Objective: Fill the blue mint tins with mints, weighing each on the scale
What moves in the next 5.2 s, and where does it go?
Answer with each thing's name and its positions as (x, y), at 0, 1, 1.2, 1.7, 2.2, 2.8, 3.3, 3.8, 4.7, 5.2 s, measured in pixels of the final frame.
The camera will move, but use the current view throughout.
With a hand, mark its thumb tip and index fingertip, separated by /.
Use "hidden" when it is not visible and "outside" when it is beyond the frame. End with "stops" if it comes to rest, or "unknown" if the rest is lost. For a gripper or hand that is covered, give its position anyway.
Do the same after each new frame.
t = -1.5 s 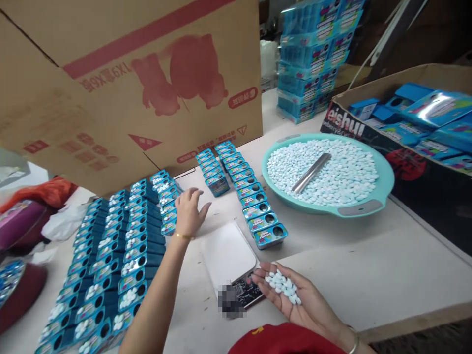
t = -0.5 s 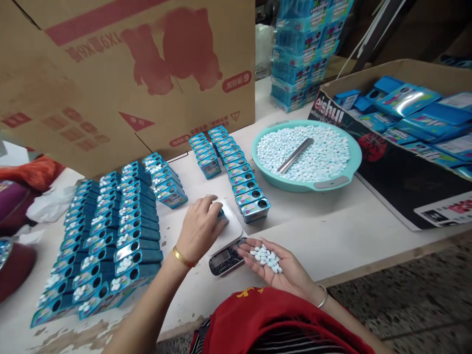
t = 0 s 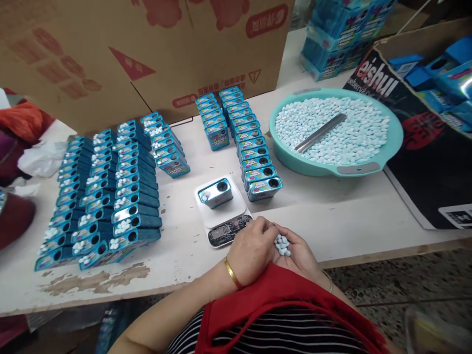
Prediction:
blue mint tin: (216, 193) (216, 193) (216, 193) (216, 193) (216, 193) (218, 186) (216, 138) stops
blue mint tin: (176, 165) (176, 165) (176, 165) (176, 165) (176, 165) (176, 165) (176, 165) (169, 155) (215, 193) (215, 193)
handful of white mints: (282, 245) (255, 222) (253, 221) (273, 230) (272, 232) (266, 229) (265, 226) (261, 228) (272, 236) (283, 247)
left hand: (272, 241)/(275, 237) (237, 212)/(244, 208) (222, 187)/(225, 186) (174, 185)/(174, 183) (193, 198)/(194, 194) (219, 184)/(216, 183) (219, 143)/(216, 133) (181, 163)/(172, 156) (259, 231)/(261, 220) (273, 242)/(276, 240)
right hand: (270, 227)/(267, 220) (251, 207)/(242, 201) (249, 207)/(237, 202) (269, 216)/(261, 211) (269, 216)/(259, 214) (263, 214)/(252, 212) (259, 209)/(250, 209) (254, 212)/(247, 212) (265, 220)/(260, 215) (273, 228)/(264, 219)

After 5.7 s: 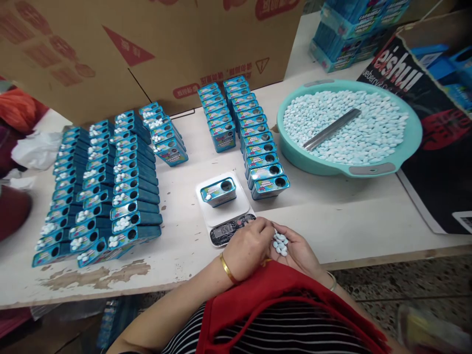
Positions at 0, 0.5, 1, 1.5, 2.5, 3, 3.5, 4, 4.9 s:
blue mint tin: (219, 192) (219, 192) (219, 192) (221, 189) (225, 145) stops
blue mint tin: (173, 152) (173, 152) (173, 152) (173, 152) (172, 148) (213, 178) (213, 201) stops
handful of white mints: (280, 243) (272, 238) (268, 233) (266, 230) (276, 221) (281, 222) (284, 225) (272, 232) (266, 250)
left hand: (268, 238)/(273, 239) (262, 221)/(266, 225) (262, 225)/(268, 212) (223, 204)/(223, 184) (177, 149)/(169, 141) (213, 180)/(204, 184) (214, 160)/(214, 170) (209, 165)/(212, 174) (256, 253)/(264, 246)
right hand: (269, 226)/(268, 222) (265, 225)/(262, 220) (259, 216)/(256, 215) (261, 216)/(251, 212) (270, 211)/(264, 205) (277, 211)/(269, 204) (280, 214)/(275, 208) (266, 221)/(260, 216) (256, 225)/(250, 226)

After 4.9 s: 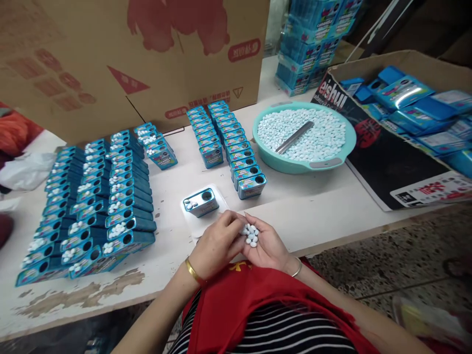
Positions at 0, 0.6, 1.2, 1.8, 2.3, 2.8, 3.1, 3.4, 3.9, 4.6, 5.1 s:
handful of white mints: (251, 234) (244, 225) (261, 228) (255, 232) (251, 228) (250, 227) (257, 225) (261, 222) (259, 224) (250, 225) (247, 228)
left hand: (242, 237)/(248, 231) (211, 198)/(212, 197) (154, 194)/(151, 188) (181, 205)/(179, 201) (230, 218)/(237, 211) (214, 203)/(215, 201) (185, 199)/(186, 193) unknown
right hand: (241, 216)/(235, 214) (238, 211)/(228, 207) (255, 215)/(246, 209) (250, 217)/(239, 214) (246, 212)/(234, 207) (244, 212)/(231, 208) (252, 211)/(241, 205) (257, 209)/(246, 202) (254, 209)/(243, 203) (245, 208)/(232, 206) (239, 210)/(227, 205)

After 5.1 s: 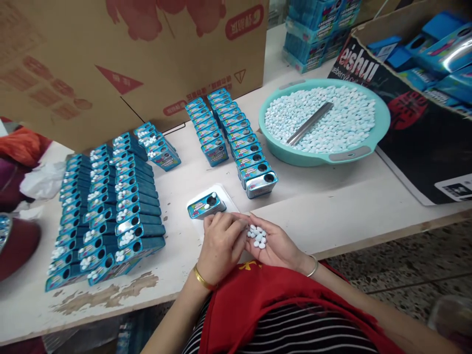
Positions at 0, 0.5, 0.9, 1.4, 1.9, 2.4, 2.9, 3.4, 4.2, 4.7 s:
blue mint tin: (206, 206) (206, 206) (206, 206) (209, 187) (218, 162) stops
blue mint tin: (165, 156) (165, 156) (165, 156) (165, 156) (165, 156) (173, 167) (221, 203) (205, 206) stops
handful of white mints: (257, 236) (256, 234) (258, 232) (260, 229) (265, 226) (267, 224) (272, 236) (284, 248) (264, 233) (276, 237)
left hand: (246, 231)/(247, 230) (215, 208)/(214, 203) (207, 217)/(206, 204) (214, 190)/(209, 178) (186, 147)/(177, 138) (174, 170)/(172, 173) (231, 213)/(225, 206) (276, 243)/(279, 241) (207, 202)/(210, 198) (278, 248)/(279, 251)
right hand: (247, 215)/(233, 212) (247, 215)/(231, 216) (249, 213)/(235, 213) (252, 210)/(240, 210) (258, 206)/(245, 206) (259, 207)/(248, 206) (266, 216)/(252, 215) (271, 225)/(259, 220) (257, 218)/(247, 215) (262, 225)/(251, 222)

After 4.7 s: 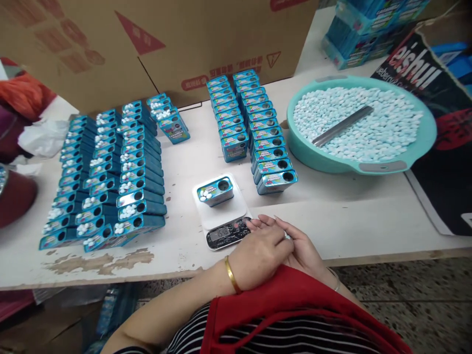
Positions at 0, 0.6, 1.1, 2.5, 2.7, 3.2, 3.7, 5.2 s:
blue mint tin: (216, 192) (216, 192) (216, 192) (237, 146) (235, 153) (232, 158) stops
blue mint tin: (175, 129) (175, 129) (175, 129) (175, 129) (175, 129) (170, 123) (175, 177) (178, 204)
handful of white mints: (286, 236) (284, 246) (278, 237) (281, 227) (280, 220) (256, 207) (245, 213) (218, 238)
left hand: (288, 248)/(286, 250) (279, 241)/(281, 239) (207, 211)/(205, 192) (239, 156)/(236, 139) (238, 158)/(238, 142) (170, 124)/(169, 121) (178, 176)/(169, 181) (185, 215)/(191, 213)
right hand: (271, 221)/(261, 217) (271, 226)/(265, 222) (269, 221)/(262, 218) (272, 211)/(263, 209) (275, 206)/(267, 202) (249, 196)/(244, 192) (238, 201)/(234, 200) (218, 230)/(214, 233)

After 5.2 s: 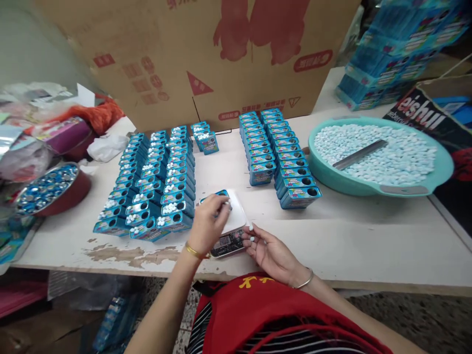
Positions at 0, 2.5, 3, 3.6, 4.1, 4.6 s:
pinch of white mints: hidden hidden hidden (285, 157) (220, 191) hidden
left hand: (229, 206)/(233, 205) (215, 196)/(216, 190) (186, 212)/(188, 210) (195, 211)/(197, 210) (201, 223)/(205, 222) (200, 225)/(202, 223)

